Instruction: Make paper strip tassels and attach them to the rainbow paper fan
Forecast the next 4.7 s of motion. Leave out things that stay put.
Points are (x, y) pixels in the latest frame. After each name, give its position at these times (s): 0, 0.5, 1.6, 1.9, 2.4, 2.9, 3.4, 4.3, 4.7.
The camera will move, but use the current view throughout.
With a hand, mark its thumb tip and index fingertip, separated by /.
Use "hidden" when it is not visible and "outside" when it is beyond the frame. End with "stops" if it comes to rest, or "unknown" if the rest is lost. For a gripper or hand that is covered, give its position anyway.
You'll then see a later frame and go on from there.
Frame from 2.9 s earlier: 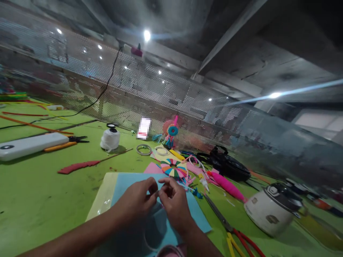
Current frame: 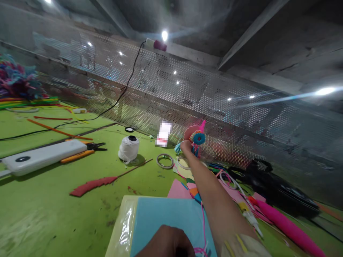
multicolored paper strip tassel: (199, 251) (199, 255) (196, 255) (194, 247) (194, 246) (194, 246) (194, 244) (190, 234) (188, 235)
light blue paper strip: hidden hidden outside outside outside outside outside (198, 244) (196, 240)
pink yarn string: (204, 225) (204, 229) (209, 238) (208, 238) (208, 239) (210, 241) (207, 239) (206, 235) (206, 238)
left hand: outside outside (204, 249)/(196, 252) (199, 245)/(194, 249) (207, 246)/(197, 252) (206, 245)/(193, 253) (203, 238)/(192, 249) (199, 233)/(188, 241) (198, 232)/(186, 240)

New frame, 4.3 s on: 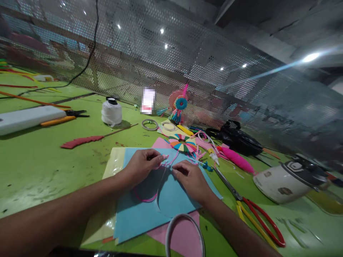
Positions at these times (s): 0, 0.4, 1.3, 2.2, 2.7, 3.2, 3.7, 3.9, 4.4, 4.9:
multicolored paper strip tassel: (162, 160) (161, 160) (158, 160) (163, 163) (164, 165) (161, 172) (159, 174) (160, 180) (161, 182) (152, 181)
light blue paper strip: (170, 167) (170, 168) (182, 181) (175, 181) (173, 177) (174, 179) (173, 182) (174, 172) (165, 161) (170, 171)
pink yarn string: (174, 159) (173, 160) (172, 160) (171, 159) (175, 157) (176, 155) hidden hidden hidden (174, 168)
left hand: (168, 157)/(162, 165) (167, 156)/(161, 164) (165, 158)/(159, 166) (168, 159)/(164, 167) (170, 161)/(165, 168) (171, 161)/(163, 167) (169, 163)/(162, 168) (169, 169)/(164, 174) (169, 169)/(165, 175) (162, 166)/(161, 172)
right hand: (175, 170)/(172, 170) (175, 173)/(175, 176) (178, 169)/(180, 171) (167, 165)/(173, 171) (167, 165)/(171, 171) (171, 159)/(169, 167) (176, 168)/(167, 158) (172, 171)/(165, 170) (170, 168)/(168, 158) (170, 168)/(168, 161)

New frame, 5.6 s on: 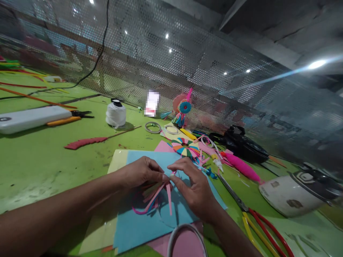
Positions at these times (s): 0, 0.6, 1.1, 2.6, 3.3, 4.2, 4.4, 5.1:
multicolored paper strip tassel: (155, 191) (161, 189) (159, 194) (157, 192) (156, 193) (152, 187) (150, 185) (157, 192)
light blue paper strip: (171, 176) (170, 178) (167, 179) (168, 171) (176, 184) (168, 183) (170, 185) (170, 177)
pink yarn string: (175, 172) (182, 160) (183, 160) (182, 159) hidden hidden hidden (180, 159)
left hand: (170, 181)/(165, 184) (169, 179)/(165, 182) (167, 183)/(163, 183) (167, 182)/(163, 187) (169, 186)/(166, 181) (171, 176)/(168, 178) (169, 175)/(168, 177) (169, 184)/(167, 186)
right hand: (173, 177)/(168, 170) (173, 174)/(172, 178) (172, 181)/(170, 184) (173, 172)/(173, 175) (173, 185)/(166, 185) (176, 177)/(172, 175) (177, 180)/(166, 173) (174, 181)/(174, 186)

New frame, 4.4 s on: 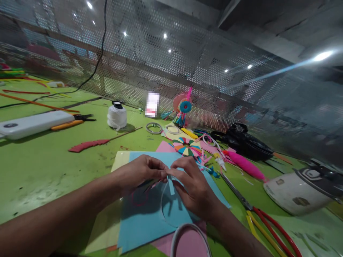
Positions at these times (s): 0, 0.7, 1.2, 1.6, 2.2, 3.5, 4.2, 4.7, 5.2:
multicolored paper strip tassel: (152, 185) (159, 192) (161, 194) (172, 187) (170, 188) (154, 187) (154, 187) (154, 180) (154, 181)
light blue paper strip: (171, 185) (171, 177) (171, 182) (175, 185) (175, 175) (173, 173) (170, 176) (168, 169) (171, 167)
pink yarn string: hidden (181, 159) (181, 161) (182, 162) (183, 163) (181, 161) (184, 160) (182, 180) (181, 177)
left hand: (170, 175)/(170, 177) (171, 184)/(168, 186) (165, 184)/(167, 183) (168, 182)/(175, 186) (169, 185)/(178, 188) (172, 178)/(173, 178) (172, 180)/(172, 184) (171, 171)/(167, 174) (173, 170)/(171, 174)
right hand: (178, 179)/(167, 173) (175, 181)/(175, 186) (173, 181)/(176, 183) (177, 183)/(178, 182) (177, 183)/(178, 184) (180, 182)/(170, 180) (175, 179)/(172, 181) (194, 156)/(193, 152) (216, 157)/(224, 160)

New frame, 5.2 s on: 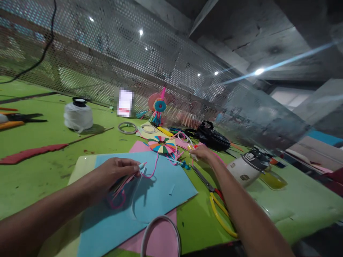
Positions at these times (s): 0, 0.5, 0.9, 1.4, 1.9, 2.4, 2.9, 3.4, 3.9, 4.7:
multicolored paper strip tassel: (123, 183) (127, 185) (128, 188) (127, 187) (129, 188) (138, 184) (133, 191) (128, 194) stops
light blue paper strip: (142, 166) (145, 166) (145, 169) (144, 167) (144, 169) (144, 169) (144, 174) (143, 176) stops
glue bottle with yellow label: (192, 153) (170, 147) (167, 159) (164, 161) (159, 166) (153, 174) (160, 167) (158, 162) stops
pink yarn string: (153, 173) (150, 170) (149, 173) (147, 174) (148, 174) (148, 163) stops
left hand: (143, 168)/(143, 172) (147, 169)/(146, 175) (145, 170)/(147, 175) (146, 170)/(146, 176) (144, 170)/(145, 176) (143, 172)/(146, 176) (144, 174)/(145, 180) (142, 179)/(142, 184) (143, 179)/(142, 185) (143, 179)/(144, 187)
right hand: (188, 151)/(194, 153) (171, 148)/(169, 145) (160, 167)/(161, 156) (156, 169)/(158, 158) (155, 173)/(154, 161) (153, 178)/(149, 170) (155, 175)/(157, 165) (153, 171)/(155, 160) (151, 172)/(153, 166) (152, 169)/(155, 164)

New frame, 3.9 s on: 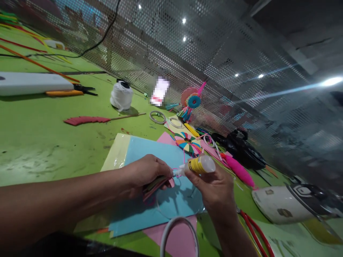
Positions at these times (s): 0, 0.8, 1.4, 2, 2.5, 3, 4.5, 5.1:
glue bottle with yellow label: (198, 166) (201, 166) (201, 167) (238, 164) (228, 154) (236, 173) (240, 175) (240, 175)
pink yarn string: (183, 161) (183, 161) (183, 162) (184, 169) (186, 171) (188, 175) (188, 159) (188, 159)
left hand: (175, 175)/(174, 181) (175, 175)/(175, 184) (176, 174)/(175, 182) (175, 172)/(174, 178) (177, 170)/(174, 176) (176, 171)/(173, 179) (177, 172)/(179, 174) (181, 172)/(177, 171)
right hand: (186, 170)/(189, 165) (189, 169)/(192, 164) (187, 171)/(192, 163) (220, 161)/(228, 154) (223, 156)/(224, 150) (235, 163)/(238, 170) (185, 176)/(179, 176) (184, 176)/(179, 180)

